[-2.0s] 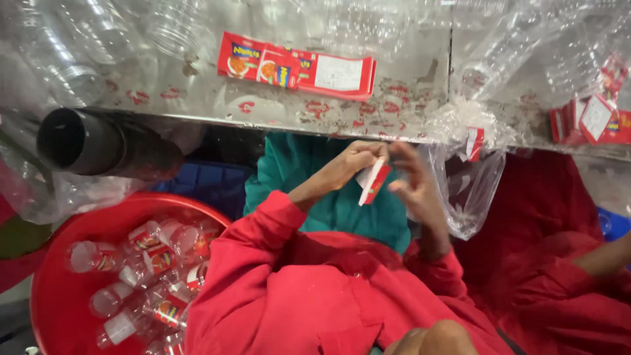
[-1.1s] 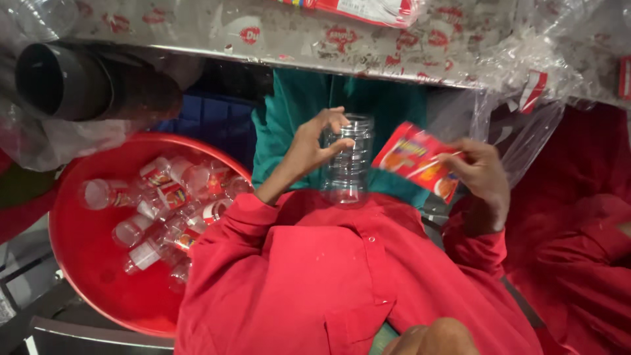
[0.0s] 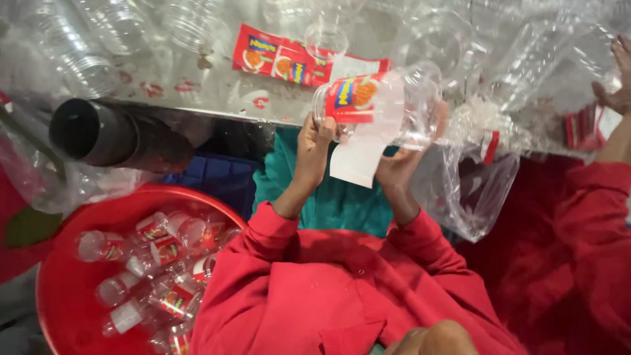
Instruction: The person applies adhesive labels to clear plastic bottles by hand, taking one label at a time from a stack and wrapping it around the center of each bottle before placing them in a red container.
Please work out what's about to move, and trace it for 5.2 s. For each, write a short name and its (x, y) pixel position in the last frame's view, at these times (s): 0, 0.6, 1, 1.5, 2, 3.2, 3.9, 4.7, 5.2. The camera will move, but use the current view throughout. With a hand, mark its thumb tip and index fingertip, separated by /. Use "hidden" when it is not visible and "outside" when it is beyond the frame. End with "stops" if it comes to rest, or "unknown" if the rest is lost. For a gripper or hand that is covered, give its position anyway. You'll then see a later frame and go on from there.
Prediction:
red Nibbles label: (359, 103) (314, 125) (285, 130) (56, 226) (56, 226) hidden hidden hidden hidden
clear plastic bottle: (380, 104) (323, 121) (293, 131) (67, 232) (67, 232) hidden hidden hidden hidden
red Nibbles label: hidden hidden hidden (349, 73) (346, 70) (360, 167) (366, 166) (326, 154) (342, 166)
clear plastic bottle: hidden (397, 67) (397, 67) (460, 88) (451, 85) stops
left hand: (329, 123)/(333, 121) (307, 129)/(304, 137) (277, 130)/(271, 130) (291, 162)/(285, 130) (365, 87)/(377, 58) (356, 160)/(354, 155) (353, 164)/(355, 161) (366, 168)/(367, 161) (371, 169)/(375, 165)
right hand: (364, 142)/(434, 116) (346, 146)/(351, 143) (361, 135)/(386, 111) (421, 111)/(423, 95) (394, 139)/(398, 125) (379, 151)/(374, 140) (406, 152)/(407, 151) (370, 175)/(371, 165) (377, 173)/(382, 168)

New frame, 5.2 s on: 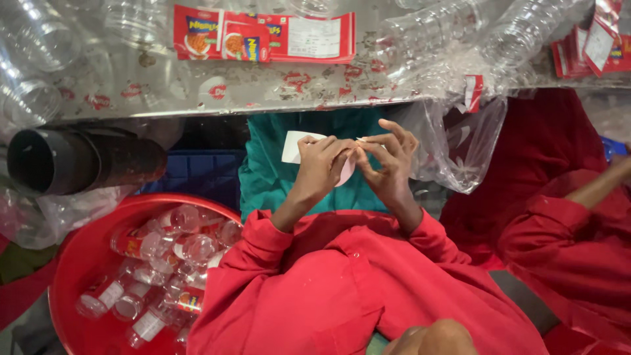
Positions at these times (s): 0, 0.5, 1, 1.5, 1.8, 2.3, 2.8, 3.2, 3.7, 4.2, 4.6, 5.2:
red Nibbles label: (317, 153) (359, 142) (462, 128) (452, 137) (359, 199) (334, 189) (329, 126) (333, 147) (140, 275) stops
clear plastic bottle: (434, 41) (434, 41) (449, 23) (335, 175) (327, 188) (333, 186) (343, 123) (338, 144) (142, 272) stops
red Nibbles label: hidden hidden hidden hidden hidden hidden hidden hidden (300, 42) (300, 41) (299, 41) (298, 24)
left hand: (349, 151)/(353, 146) (362, 158)/(367, 156) (475, 28)/(485, 13) (344, 180)/(325, 126) (324, 178)/(315, 169) (320, 185)/(307, 181) (316, 130)/(315, 137) (321, 148)/(317, 152) (229, 192)/(209, 164) (331, 68)/(342, 10) (327, 81)/(339, 20) (309, 15)/(306, 18)
right hand: (357, 153)/(361, 148) (470, 127)/(475, 120) (453, 139)/(448, 136) (465, 139)/(465, 139) (370, 187)/(370, 184) (359, 176)/(362, 169) (347, 151)/(402, 119) (343, 161)/(346, 156) (362, 108)/(365, 96) (358, 80)/(360, 74) (358, 81)/(361, 72) (326, 82)/(326, 60)

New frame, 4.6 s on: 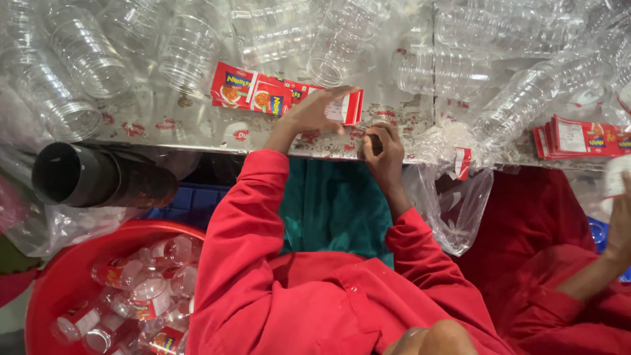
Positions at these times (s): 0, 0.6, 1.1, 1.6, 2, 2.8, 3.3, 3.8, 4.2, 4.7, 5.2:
red Nibbles label: (320, 102) (319, 88) (435, 269) (354, 210) (353, 200) (314, 202) (358, 198) (351, 196) (355, 203) (344, 194) (355, 184)
left hand: (339, 136)/(355, 88) (330, 81)/(327, 83) (401, 245)/(411, 245) (348, 200)/(348, 199) (345, 201)/(348, 198) (304, 189)/(303, 166) (351, 201)/(350, 195) (347, 197)/(350, 193) (347, 199)/(353, 196) (337, 195)/(340, 190) (360, 152)/(362, 138)
right hand: (367, 138)/(371, 131) (339, 137)/(341, 119) (346, 137)/(349, 112) (357, 196)/(354, 191) (360, 194)/(362, 191) (349, 212)/(348, 202) (360, 201)/(360, 195) (374, 192)/(373, 187) (366, 190)/(365, 194) (452, 183)/(457, 176) (367, 189)/(363, 176)

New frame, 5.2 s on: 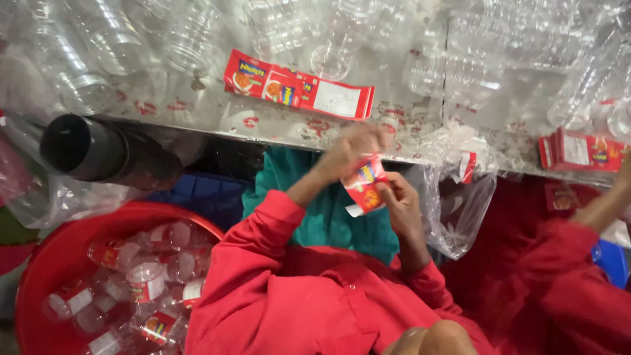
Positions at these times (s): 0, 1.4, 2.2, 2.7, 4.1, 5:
red Nibbles label: (365, 183) (351, 213) (352, 202) (345, 172) (340, 34) (340, 34)
clear plastic bottle: (335, 44) (337, 206) (351, 206) (347, 174) (341, 30) (341, 30)
left hand: (370, 152)/(373, 139) (328, 233)/(316, 226) (320, 216)/(317, 191) (331, 187)/(329, 186) (371, 119)/(381, 82) (350, 120)/(357, 107)
right hand: (375, 189)/(373, 176) (357, 223)/(360, 221) (358, 206)/(362, 181) (344, 205)/(348, 199) (380, 190)/(381, 184) (349, 144)/(347, 130)

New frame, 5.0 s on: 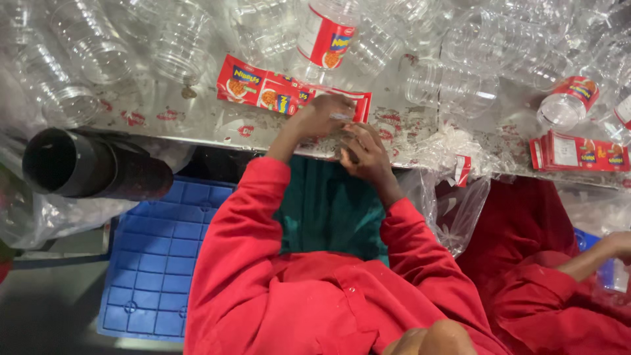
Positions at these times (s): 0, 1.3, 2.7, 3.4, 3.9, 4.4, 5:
red Nibbles label: (330, 104) (355, 213) (299, 184) (365, 217) (378, 202) (410, 199) (488, 215)
clear plastic bottle: (452, 86) (452, 86) (452, 86) (452, 86) (452, 86) (452, 86) (424, 137)
left hand: (346, 124)/(352, 112) (349, 196)/(344, 194) (234, 162)/(200, 150) (366, 209)/(366, 205) (360, 198)/(365, 194) (410, 179)/(416, 186) (394, 152)/(391, 144)
right hand: (346, 150)/(343, 137) (375, 187)/(374, 175) (356, 214)/(355, 210) (372, 210)/(372, 201) (456, 191)/(455, 188) (416, 201)/(419, 179) (489, 218)/(484, 222)

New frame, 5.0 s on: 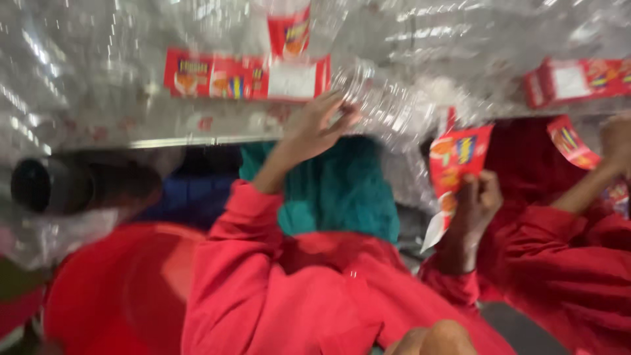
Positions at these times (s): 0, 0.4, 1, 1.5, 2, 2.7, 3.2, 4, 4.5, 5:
red Nibbles label: (288, 32) (288, 32) (288, 32) (288, 32) (288, 32) (288, 32) (288, 32) (215, 117) outside hidden
clear plastic bottle: (288, 30) (288, 30) (288, 30) (288, 30) (288, 30) (288, 30) (288, 30) (215, 117) outside hidden
red Nibbles label: (456, 173) (356, 219) (332, 211) (316, 134) (308, 144) (297, 145) (293, 148) (165, 204) (103, 322) (103, 322)
clear plastic bottle: (383, 99) (320, 205) (329, 208) (327, 128) (316, 140) (303, 143) (300, 144) (176, 204) (106, 320) (106, 320)
clear plastic bottle: hidden (336, 184) (336, 184) (336, 184) (336, 184) (336, 184) (336, 184) (400, 108) (366, 42) (376, 20)
left hand: (352, 121)/(349, 113) (316, 204)/(306, 198) (316, 209)/(306, 207) (310, 142)/(311, 137) (301, 149)/(302, 146) (305, 154)/(298, 154) (291, 150)/(286, 150) (180, 137)/(172, 110) (209, 205)/(198, 181) (314, 102)/(325, 49)
right hand: (468, 173)/(464, 178) (369, 209)/(369, 207) (358, 193)/(359, 187) (337, 143)/(417, 111) (326, 157)/(330, 153) (322, 153)/(325, 149) (366, 127)/(386, 105) (381, 136)/(433, 97) (354, 82)/(403, 58) (366, 92)/(369, 80)

